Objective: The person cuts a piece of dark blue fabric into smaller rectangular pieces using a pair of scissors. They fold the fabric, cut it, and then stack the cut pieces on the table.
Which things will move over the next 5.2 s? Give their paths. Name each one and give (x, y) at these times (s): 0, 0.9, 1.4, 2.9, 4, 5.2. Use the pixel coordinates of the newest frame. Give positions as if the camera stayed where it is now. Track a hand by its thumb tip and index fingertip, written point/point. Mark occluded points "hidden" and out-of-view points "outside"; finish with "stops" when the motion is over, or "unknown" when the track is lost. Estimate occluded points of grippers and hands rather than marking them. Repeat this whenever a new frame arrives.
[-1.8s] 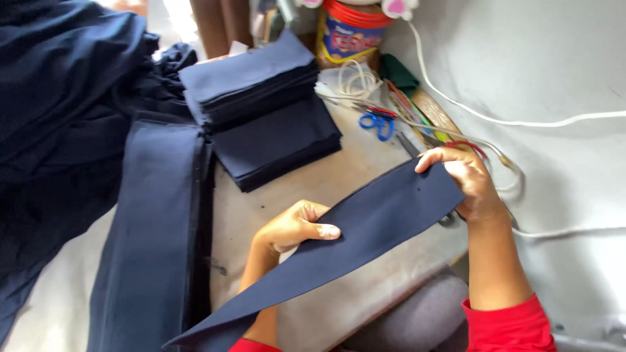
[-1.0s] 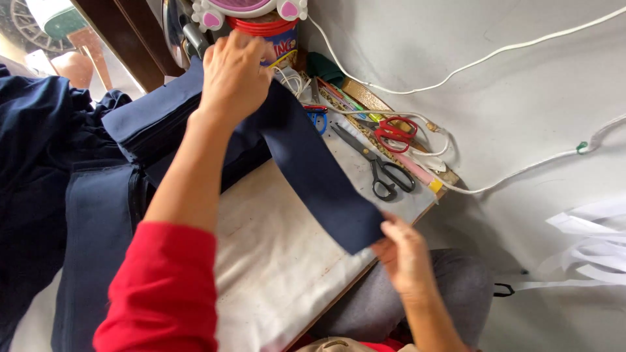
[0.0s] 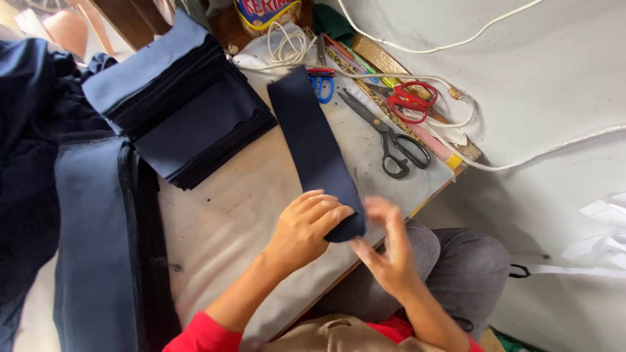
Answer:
dark blue fabric strip: (316, 152) (308, 144) (312, 144) (312, 144) (312, 144) (311, 138)
large black-handled scissors: (381, 128) (381, 128) (381, 128) (381, 128) (384, 131) (381, 291)
left hand: (326, 213)/(350, 213) (303, 173)/(294, 157) (318, 216)/(295, 198) (317, 214)/(297, 186) (318, 218)/(294, 208) (331, 222)/(337, 205)
right hand: (358, 236)/(364, 215) (340, 215)/(342, 203) (389, 160)/(402, 142) (367, 191)/(365, 184) (392, 175)/(405, 157) (404, 343)/(387, 321)

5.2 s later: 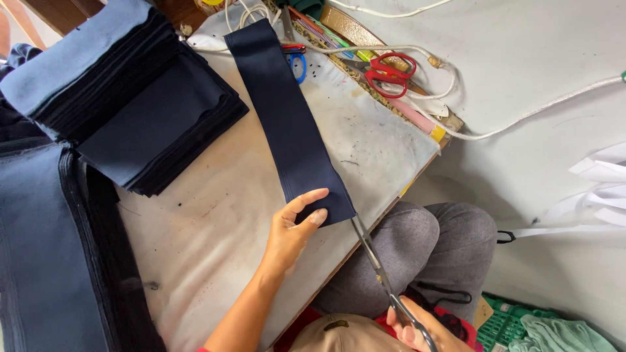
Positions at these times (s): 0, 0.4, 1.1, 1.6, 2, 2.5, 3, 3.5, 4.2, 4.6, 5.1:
large black-handled scissors: (380, 277) (371, 265) (367, 258) (367, 258) (364, 250) (356, 231) (356, 229) (352, 212) (351, 211) (346, 191) (345, 191)
left hand: (323, 213)/(328, 194) (322, 220)/(330, 196) (321, 218)/(319, 182) stops
right hand: (411, 327)/(389, 305) (386, 311)/(376, 311) (376, 300)/(379, 311) (371, 300)/(384, 315) (375, 292)/(375, 307) (363, 273)/(368, 293) (359, 276)/(370, 297) (363, 247)/(359, 269) (355, 250)/(363, 271) (360, 219)/(356, 246) (358, 222)/(357, 248)

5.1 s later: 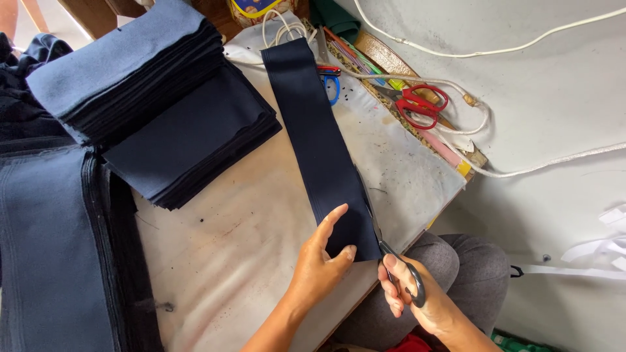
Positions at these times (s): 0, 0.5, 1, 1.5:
large black-handled scissors: (375, 222) (375, 226) (372, 232) (371, 243)
left hand: (348, 250)/(348, 209) (348, 251)/(349, 209) (349, 239)/(342, 206) (325, 211)/(338, 181)
right hand: (386, 256)/(382, 282) (379, 259)/(385, 284) (379, 263)/(385, 286) (375, 277)/(385, 298)

